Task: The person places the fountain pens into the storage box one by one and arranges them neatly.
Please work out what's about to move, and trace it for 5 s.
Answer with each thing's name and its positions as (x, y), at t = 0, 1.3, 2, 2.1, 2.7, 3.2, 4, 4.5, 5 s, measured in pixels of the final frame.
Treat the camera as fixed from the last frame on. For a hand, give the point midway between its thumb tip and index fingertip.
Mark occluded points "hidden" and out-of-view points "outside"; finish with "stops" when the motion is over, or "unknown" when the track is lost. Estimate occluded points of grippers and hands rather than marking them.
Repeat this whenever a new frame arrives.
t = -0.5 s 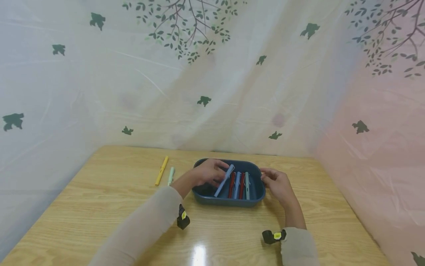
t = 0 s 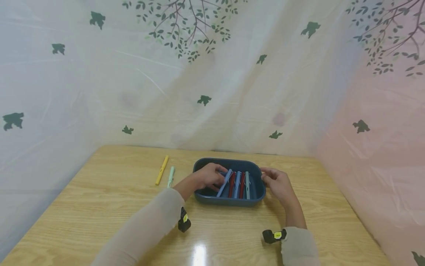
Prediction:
left hand: (227, 177) (229, 183) (227, 182) (227, 182) (227, 182) (225, 178) (213, 167) (198, 163) (180, 159)

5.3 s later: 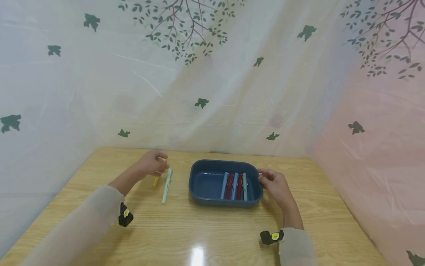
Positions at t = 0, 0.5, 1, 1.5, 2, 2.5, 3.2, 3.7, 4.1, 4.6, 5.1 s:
yellow fountain pen: (158, 176) (158, 176) (159, 170) (158, 171) (157, 171) (155, 168) (155, 165) (157, 161) (160, 159) (168, 158) (178, 160)
left hand: (168, 162) (162, 166) (161, 169) (161, 170) (157, 168) (157, 166) (156, 163) (158, 158) (161, 156) (168, 155) (178, 156)

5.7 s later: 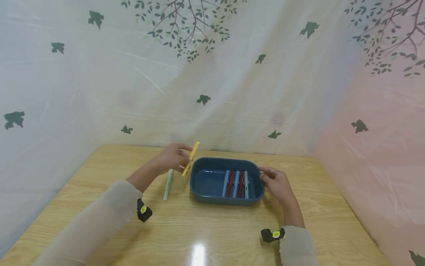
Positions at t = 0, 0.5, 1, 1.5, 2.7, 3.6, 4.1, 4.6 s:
yellow fountain pen: (191, 159) (199, 163) (208, 169) (216, 176) (219, 181) stops
left hand: (192, 155) (200, 160) (210, 166) (218, 172) (221, 179) stops

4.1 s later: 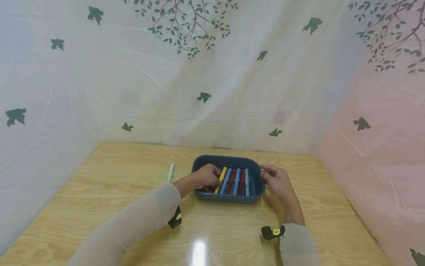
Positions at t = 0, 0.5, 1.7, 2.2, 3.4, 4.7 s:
pale green fountain pen: (170, 176) (170, 176) (170, 176) (170, 176) (170, 176) (170, 184)
left hand: (221, 180) (220, 180) (216, 166) (201, 155) (175, 165) (172, 176)

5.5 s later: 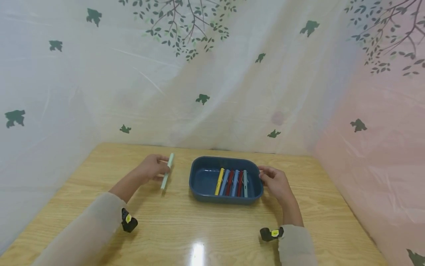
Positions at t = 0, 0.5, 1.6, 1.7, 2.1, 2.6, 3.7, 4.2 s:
pale green fountain pen: (167, 171) (169, 162) (186, 156) (188, 157) (197, 159) (211, 166) (221, 181) (219, 182)
left hand: (171, 165) (174, 156) (193, 153) (195, 154) (204, 156) (214, 160) (221, 175) (220, 176)

